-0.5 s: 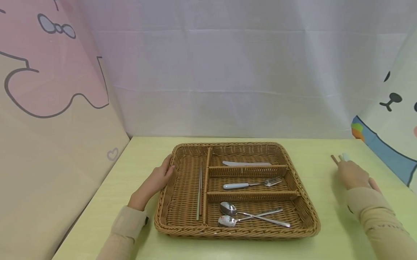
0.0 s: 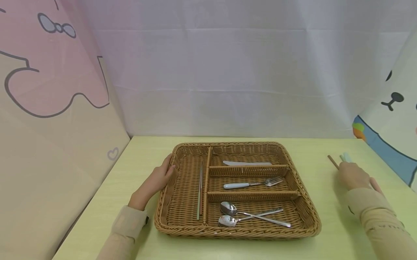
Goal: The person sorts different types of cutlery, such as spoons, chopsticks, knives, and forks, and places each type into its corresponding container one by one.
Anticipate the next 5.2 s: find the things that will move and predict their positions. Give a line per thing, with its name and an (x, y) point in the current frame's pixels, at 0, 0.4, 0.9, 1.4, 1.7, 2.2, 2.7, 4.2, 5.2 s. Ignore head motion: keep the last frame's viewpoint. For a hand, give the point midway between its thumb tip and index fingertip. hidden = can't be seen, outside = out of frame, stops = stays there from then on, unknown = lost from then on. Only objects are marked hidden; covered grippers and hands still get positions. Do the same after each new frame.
brown-handled metal chopstick: (342, 173) (339, 170) (335, 168) (324, 161) (313, 157) (291, 154) (266, 157) (204, 177) (195, 183)

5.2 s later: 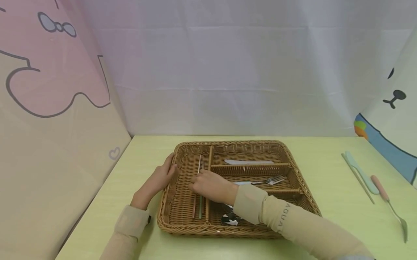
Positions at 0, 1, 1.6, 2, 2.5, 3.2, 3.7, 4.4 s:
brown-handled metal chopstick: (197, 182) (200, 191) stops
right hand: (195, 190) (196, 190) (196, 190) (198, 182) (218, 165) (265, 147) (295, 148) (331, 159)

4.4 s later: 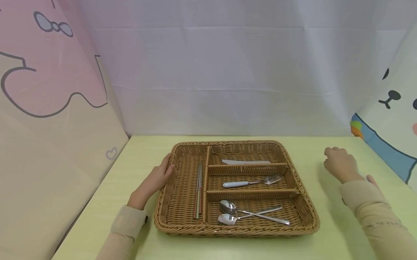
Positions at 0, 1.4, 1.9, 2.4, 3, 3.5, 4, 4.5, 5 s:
green-handled metal chopstick: hidden hidden hidden (346, 171) (333, 162) (319, 156) (294, 153) (267, 157) (243, 162)

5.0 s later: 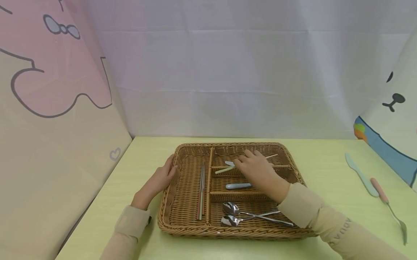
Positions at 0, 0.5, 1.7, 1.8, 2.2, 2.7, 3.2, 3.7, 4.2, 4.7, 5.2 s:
green-handled metal chopstick: (246, 163) (225, 170) (201, 181) (200, 183) (198, 188) (199, 190) stops
right hand: (240, 166) (219, 174) (199, 184) (198, 185) (197, 190) (196, 192) (195, 191) (195, 188) (202, 174) (227, 161) (258, 151)

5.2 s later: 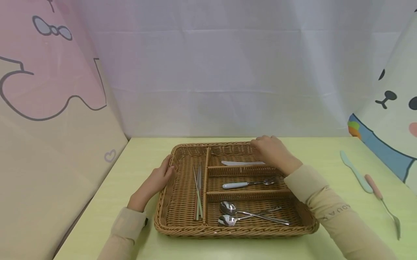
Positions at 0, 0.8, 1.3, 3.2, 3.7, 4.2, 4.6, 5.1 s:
mint green knife: (356, 172) (356, 172) (356, 172) hidden hidden (333, 160) (318, 152) (292, 144)
right hand: (254, 150) (298, 151) (327, 161) unknown

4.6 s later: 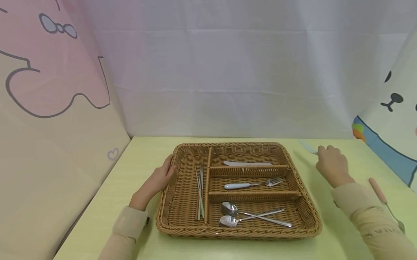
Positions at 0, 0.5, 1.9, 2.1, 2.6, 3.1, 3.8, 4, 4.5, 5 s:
mint green knife: (321, 154) (295, 146) (250, 161) (250, 161) (250, 162) stops
right hand: (322, 159) (299, 149) (250, 160) (249, 163) (248, 163) (252, 163) (267, 149) (276, 148) (304, 151) (338, 165)

